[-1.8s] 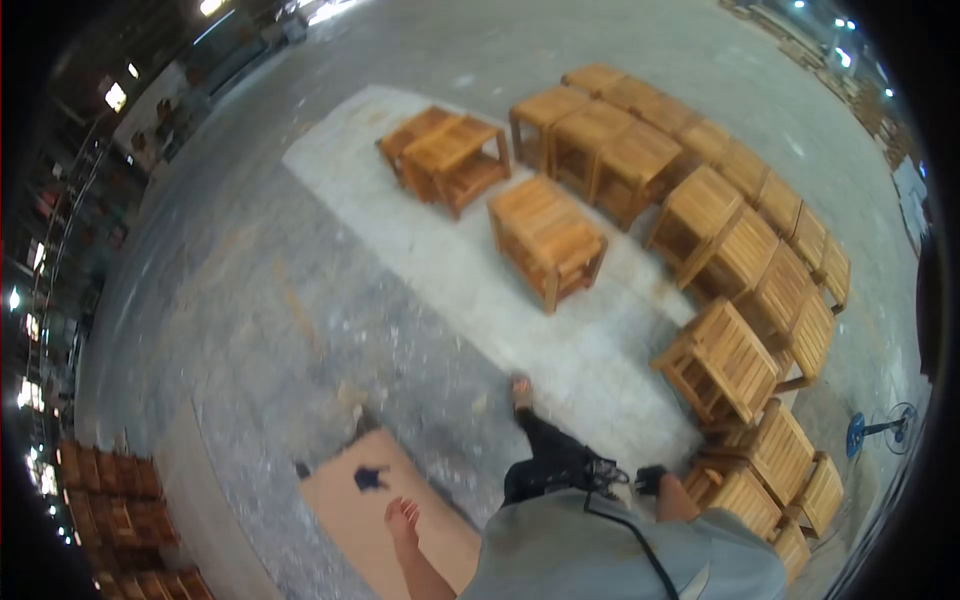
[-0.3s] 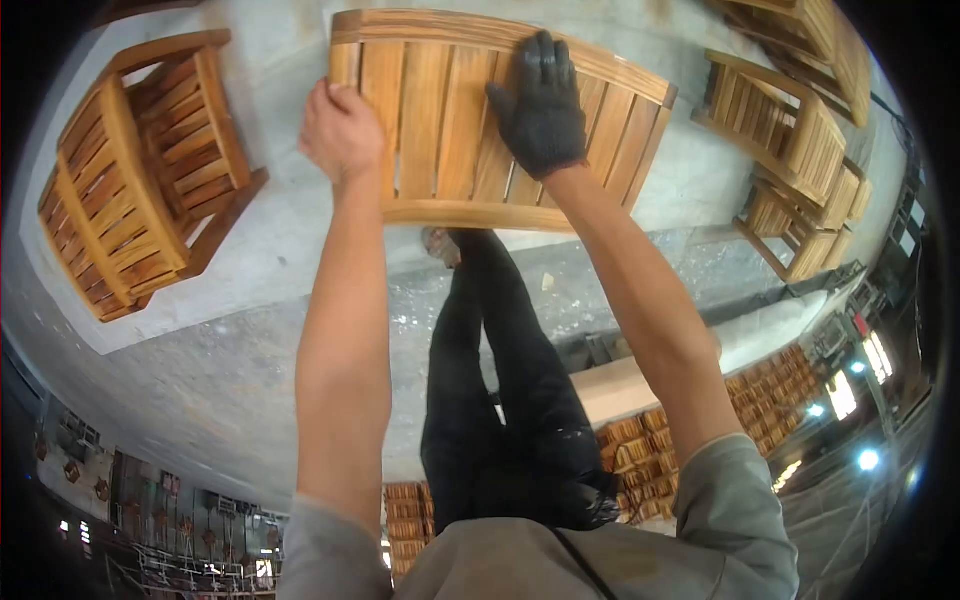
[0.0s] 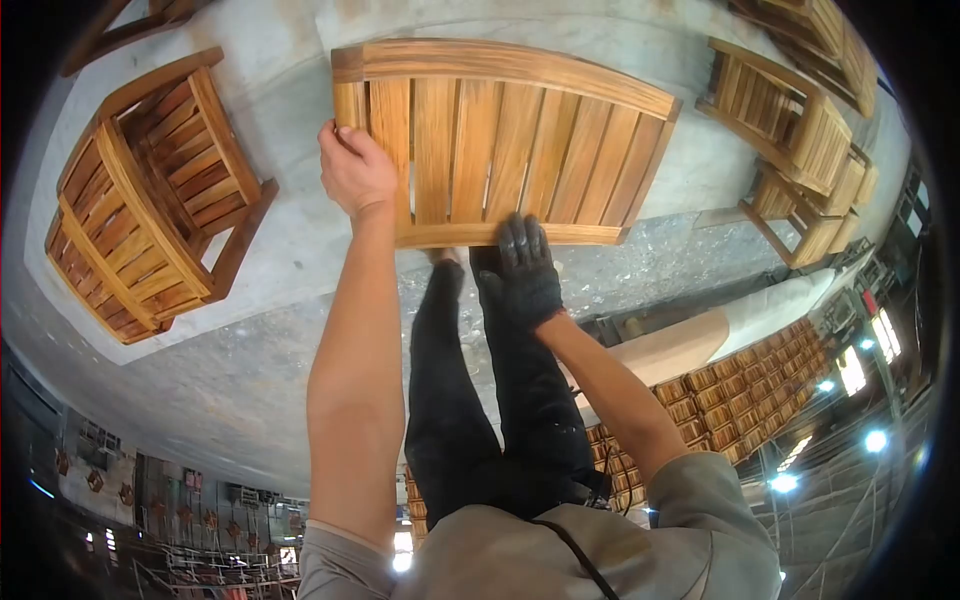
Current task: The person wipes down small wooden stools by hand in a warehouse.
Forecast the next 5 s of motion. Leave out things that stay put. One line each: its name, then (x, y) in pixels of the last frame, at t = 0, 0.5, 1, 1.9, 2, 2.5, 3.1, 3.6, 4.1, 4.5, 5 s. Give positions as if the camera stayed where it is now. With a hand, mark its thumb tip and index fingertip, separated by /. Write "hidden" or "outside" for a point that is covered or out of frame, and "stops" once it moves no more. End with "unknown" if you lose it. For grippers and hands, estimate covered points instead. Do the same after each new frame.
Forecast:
slatted wooden stool: (495, 150) (493, 151) (485, 142) (474, 138) (475, 139) (484, 137) (486, 140) (488, 134) (483, 128) (480, 124) (479, 159)
left hand: (347, 127)/(334, 122) (350, 128)/(339, 124) (350, 129)/(341, 126) (357, 132)/(346, 132) (359, 132)/(348, 132) (355, 131)/(344, 130) (353, 129)/(344, 128) (361, 130)/(347, 126) (358, 133)/(346, 130) (491, 37)/(471, 3) (553, 188)/(529, 152)
right hand: (485, 266)/(509, 216) (450, 248)/(491, 205) (452, 169)/(493, 125) (476, 273)/(477, 238) (452, 276)/(450, 243) (643, 233)/(664, 216) (586, 123)/(635, 94) (375, 121)/(423, 49) (677, 176)/(680, 170) (545, 328)/(560, 311) (657, 288)/(655, 273)

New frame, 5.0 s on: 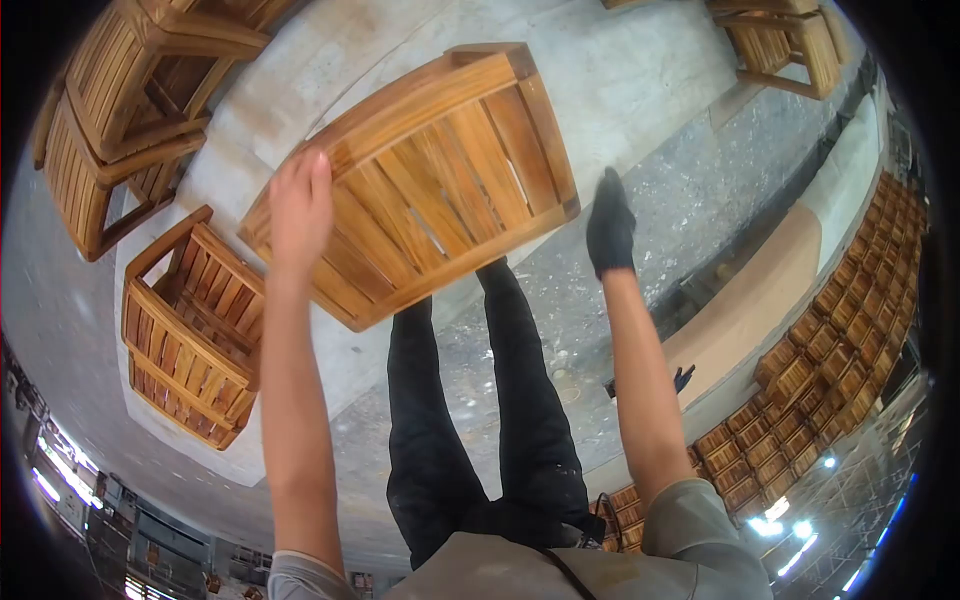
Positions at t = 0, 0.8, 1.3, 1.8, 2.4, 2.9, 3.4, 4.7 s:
slatted wooden stool: (417, 183) (435, 184) (416, 215) (394, 233) (370, 245) (358, 253) (361, 250) (386, 256)
left hand: (327, 160)/(318, 150) (424, 258)/(387, 239) (458, 297)/(415, 283) (462, 310)/(423, 287) (442, 312)/(417, 290) (418, 302)/(399, 288) (423, 293)/(402, 280) (456, 327)/(429, 304)
right hand: (605, 181)/(609, 170) (523, 128)/(516, 121) (430, 98)/(427, 78) (273, 246)/(274, 219) (285, 196)/(290, 191) (306, 338)/(308, 326) (331, 202)/(336, 197) (372, 229)/(378, 223)

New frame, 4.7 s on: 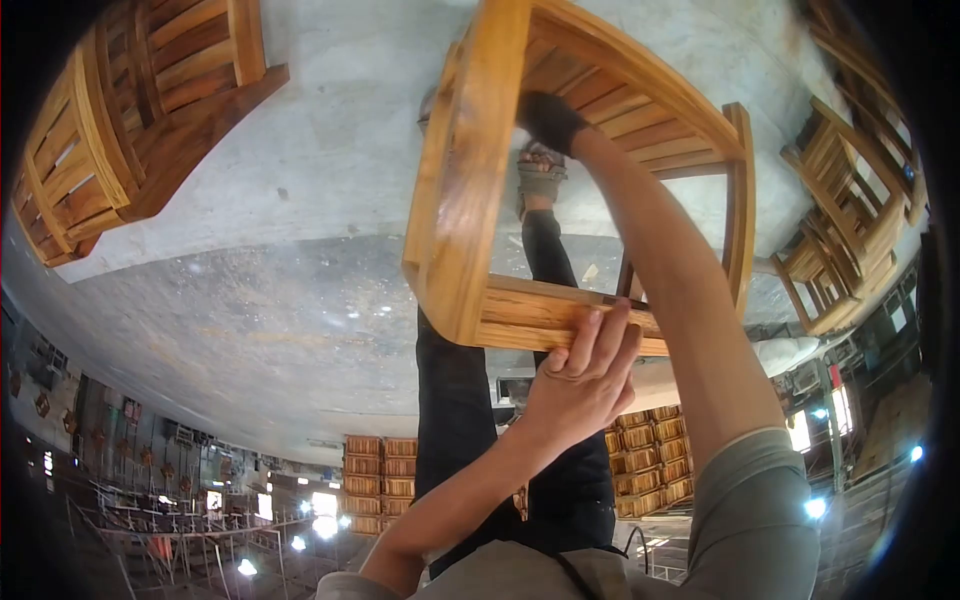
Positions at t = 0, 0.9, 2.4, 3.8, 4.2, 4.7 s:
slatted wooden stool: (578, 187) (568, 195) (556, 207) (552, 225) (554, 218) (565, 207)
left hand: (625, 373)/(628, 331) (631, 355)/(647, 310) (615, 350)/(623, 324) (596, 366)/(614, 341) (618, 351)/(642, 328) (647, 355)/(663, 308)
right hand: (513, 102)/(516, 100) (529, 64)/(535, 60) (636, 97)/(629, 107) (647, 162)/(649, 155) (677, 137)/(676, 130) (644, 206)/(636, 194)

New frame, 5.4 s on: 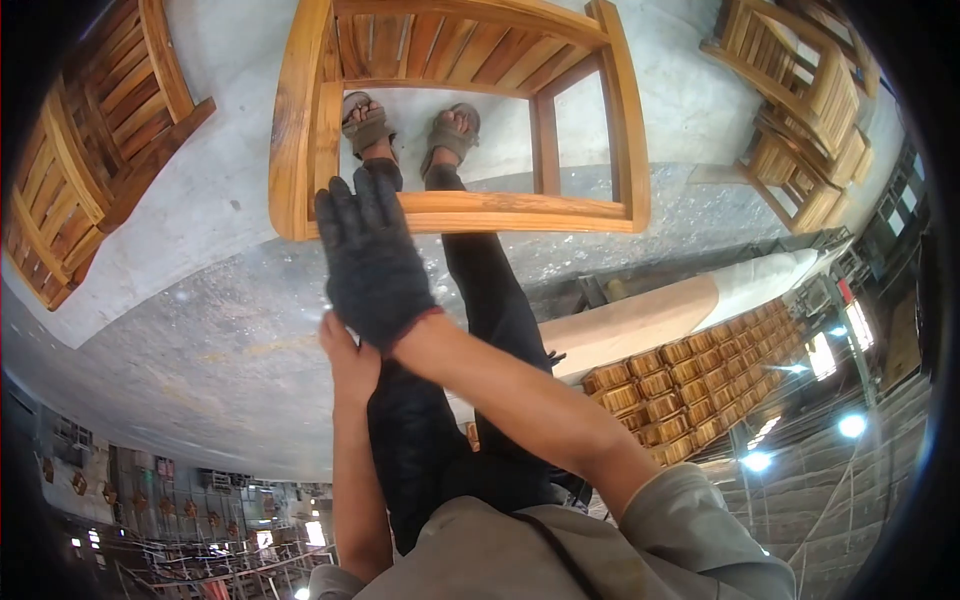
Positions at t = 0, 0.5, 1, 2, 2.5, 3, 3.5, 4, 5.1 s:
slatted wooden stool: (462, 120) (462, 120) (462, 120) (431, 127) (457, 109) (448, 38) (533, 19) (530, 4) outside
left hand: (372, 323)/(340, 300) (389, 314)/(350, 288) (383, 317)/(343, 293) (317, 255)/(335, 245) (288, 290)/(319, 258) (282, 401)/(280, 323) (298, 214)/(336, 136) (209, 67)/(314, 10) (276, 89)/(316, 71)
right hand: (352, 260)/(340, 196) (594, 265)/(614, 233) (345, 271)/(348, 206) (320, 181)/(312, 154) (548, 113)/(551, 79) (704, 134)/(670, 93) (745, 94)/(723, 62) (737, 18)/(696, 5) outside

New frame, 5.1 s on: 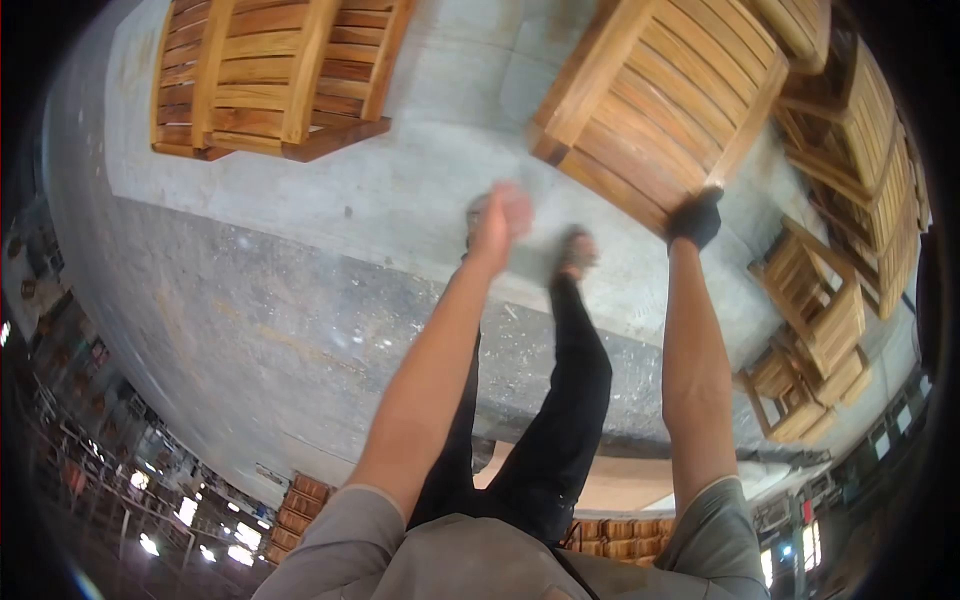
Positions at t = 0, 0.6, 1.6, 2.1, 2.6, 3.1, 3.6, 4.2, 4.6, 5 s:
slatted wooden stool: (660, 105) (662, 100) (658, 86) (658, 86) (658, 86) (658, 86) (677, 93) (660, 103) (533, 85) (447, 66)
left hand: (498, 187)/(518, 189) (639, 297)/(641, 293) (541, 257)/(547, 252) (512, 244)/(517, 238) (475, 246)/(477, 237) (506, 220)/(509, 213) (577, 210)/(575, 199) (544, 169)/(545, 167) (398, 181)/(412, 177) (337, 174)/(355, 166)
right hand: (707, 185)/(696, 201) (715, 184)/(692, 197) (561, 149)/(560, 103) (514, 159)/(524, 141) (513, 139)/(520, 127) (518, 174)/(529, 150) outside outside outside outside

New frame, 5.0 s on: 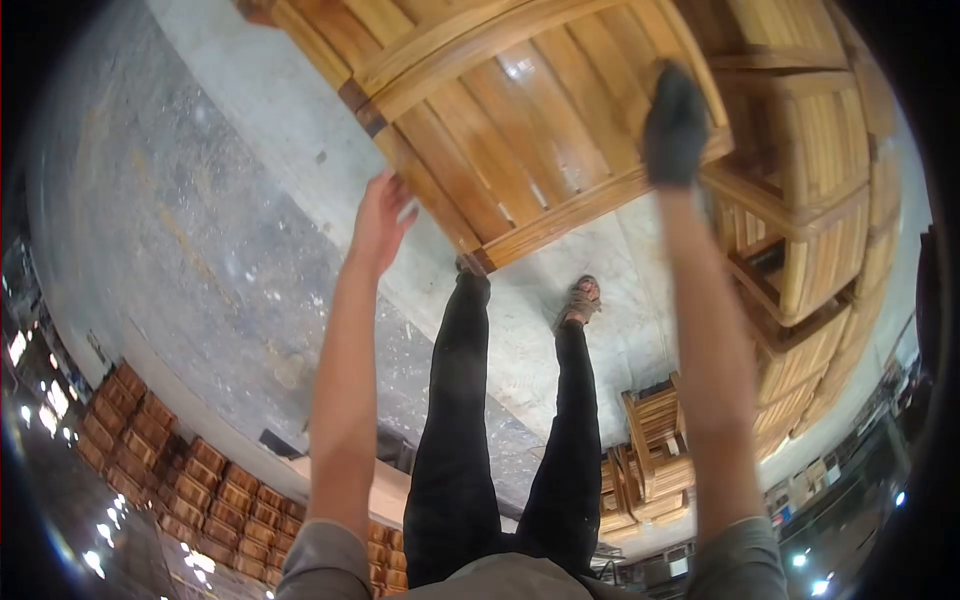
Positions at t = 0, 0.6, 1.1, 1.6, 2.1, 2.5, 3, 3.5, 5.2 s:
slatted wooden stool: (533, 120) (515, 106) stops
slatted wooden stool: (658, 439) (658, 439) (658, 439) (657, 449) (629, 409) (627, 374) (631, 380) (636, 387) (652, 410)
left hand: (391, 175)/(407, 173) (463, 372)/(460, 362) (625, 452)/(620, 444) (669, 477)/(666, 458) (655, 420)/(639, 403) (643, 362)/(630, 344) (640, 359)/(626, 341) (640, 360)/(627, 344) (512, 428)/(510, 415)
right hand: (664, 82)/(662, 66) (630, 453)/(627, 454) (519, 526)/(514, 522) (511, 534)/(505, 528) (599, 514)/(595, 509) (679, 429)/(693, 431) (642, 442)/(646, 445) (712, 388)/(725, 392) (705, 352)/(725, 334)

